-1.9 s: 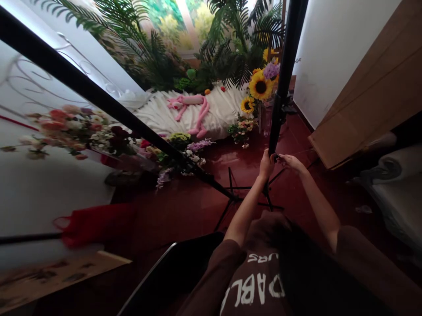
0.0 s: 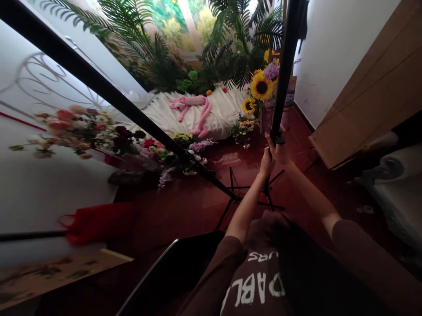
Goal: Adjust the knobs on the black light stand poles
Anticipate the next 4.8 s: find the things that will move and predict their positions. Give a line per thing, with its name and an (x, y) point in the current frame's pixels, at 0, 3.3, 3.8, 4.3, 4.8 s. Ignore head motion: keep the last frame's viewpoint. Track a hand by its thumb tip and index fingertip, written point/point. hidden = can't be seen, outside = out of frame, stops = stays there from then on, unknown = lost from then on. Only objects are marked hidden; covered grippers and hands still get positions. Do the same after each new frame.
black light stand: (168, 144) (170, 136) (167, 134) (162, 135) (168, 141)
black light stand: (278, 116) (267, 139) stops
left hand: (276, 154)/(272, 148) (198, 165)/(195, 160) (200, 166)/(197, 162) (197, 167)/(199, 165) (197, 167)/(200, 165)
right hand: (263, 136)/(265, 123) (181, 169)/(190, 169) (150, 152)/(164, 154) (140, 141)/(150, 140) (205, 175)/(209, 167)

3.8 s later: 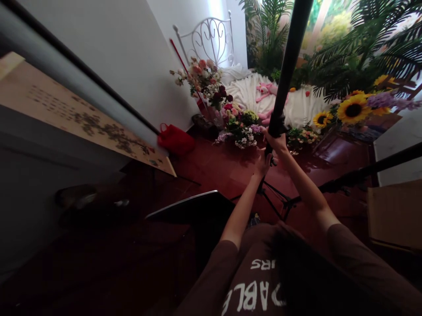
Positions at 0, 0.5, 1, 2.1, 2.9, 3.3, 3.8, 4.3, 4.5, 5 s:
black light stand: (277, 118) (276, 117) (274, 124) (274, 123) (274, 123) (272, 124) (268, 123) stops
black light stand: (359, 174) (359, 174) (359, 174) (359, 174) (359, 174) (359, 174) (386, 163) (395, 159) stops
left hand: (271, 153)/(269, 148) (269, 153)/(269, 151) (270, 153)/(270, 152) (269, 153)/(270, 152) (270, 153)/(270, 151) (268, 168)/(264, 165) (326, 182)/(327, 176) (342, 186)/(341, 180) stops
right hand: (260, 125)/(263, 131) (267, 116)/(267, 117) (275, 164)/(279, 159) unknown

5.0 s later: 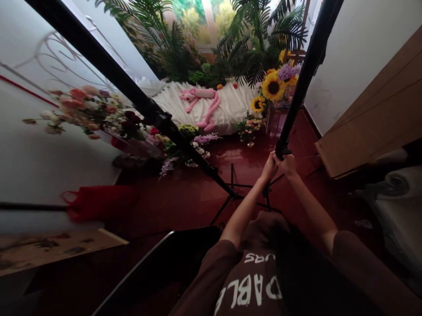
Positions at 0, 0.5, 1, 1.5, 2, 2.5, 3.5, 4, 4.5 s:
black light stand: (290, 121) (291, 118) (289, 123) (288, 125) (288, 126) (287, 126) (287, 127) (287, 132) (287, 132)
left hand: (279, 158)/(277, 151) (280, 158)/(278, 152) (281, 157)/(279, 152) (280, 158)/(279, 153) (281, 158)/(279, 153) (281, 158)/(279, 153) (278, 162)/(276, 156) (198, 180)/(201, 178) (202, 163)/(205, 161)
right hand: (273, 153)/(277, 152) (278, 118)/(278, 125) (275, 126)/(275, 135) (287, 162)/(287, 155) (288, 166)/(286, 157) (286, 162)/(285, 159) (289, 160)/(287, 162) (275, 183)/(270, 183) (230, 173)/(224, 180)

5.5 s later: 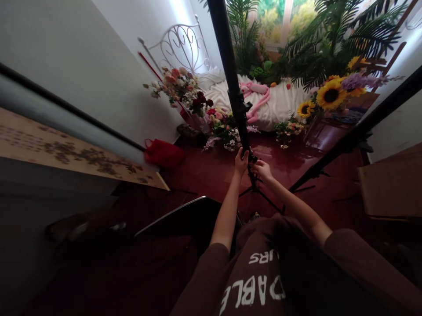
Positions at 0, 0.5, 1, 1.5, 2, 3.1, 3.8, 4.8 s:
black light stand: (341, 146) (341, 146) (341, 146) (341, 146) (341, 146) (341, 146) (348, 136) (349, 136)
left hand: (248, 151)/(249, 151) (247, 151)/(248, 150) (247, 150)/(247, 146) (247, 151)/(246, 146) (247, 151)/(247, 148) (277, 172)/(276, 171) (321, 170)/(320, 166) (322, 170)/(320, 165)
right hand: (250, 163)/(253, 161) (228, 107)/(235, 88) unknown

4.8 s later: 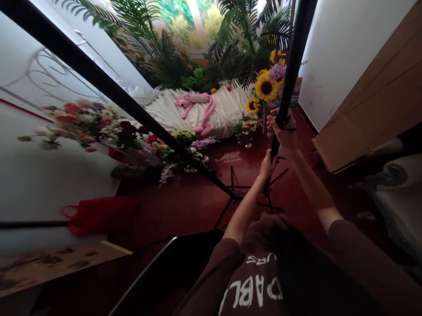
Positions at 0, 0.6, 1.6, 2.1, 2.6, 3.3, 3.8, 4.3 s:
black light stand: (282, 118) (281, 120) (280, 122) (279, 131) stops
left hand: (278, 155)/(275, 151) (276, 156)/(274, 150) (278, 155)/(274, 151) (251, 172)/(252, 172) (199, 164)/(202, 162) stops

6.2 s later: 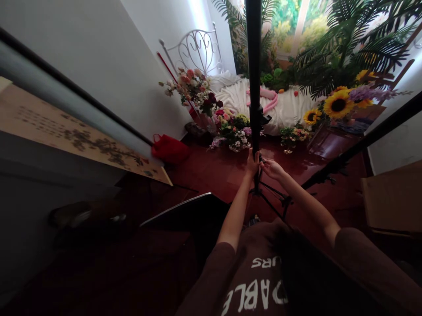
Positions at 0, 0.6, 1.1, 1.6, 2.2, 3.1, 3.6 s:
black light stand: (346, 155) (346, 155) (346, 155) (364, 140) stops
left hand: (258, 150)/(258, 151) (257, 153)/(257, 149) (274, 183)/(270, 179) (330, 175)/(327, 168) (330, 174)/(327, 171) (326, 173)/(326, 171) (330, 172)/(327, 171)
right hand: (261, 160)/(262, 159) (271, 166)/(270, 164) (311, 189)/(311, 188) (332, 178)/(332, 181) (337, 176)/(338, 181) (323, 155)/(317, 159) (349, 135)/(339, 143)

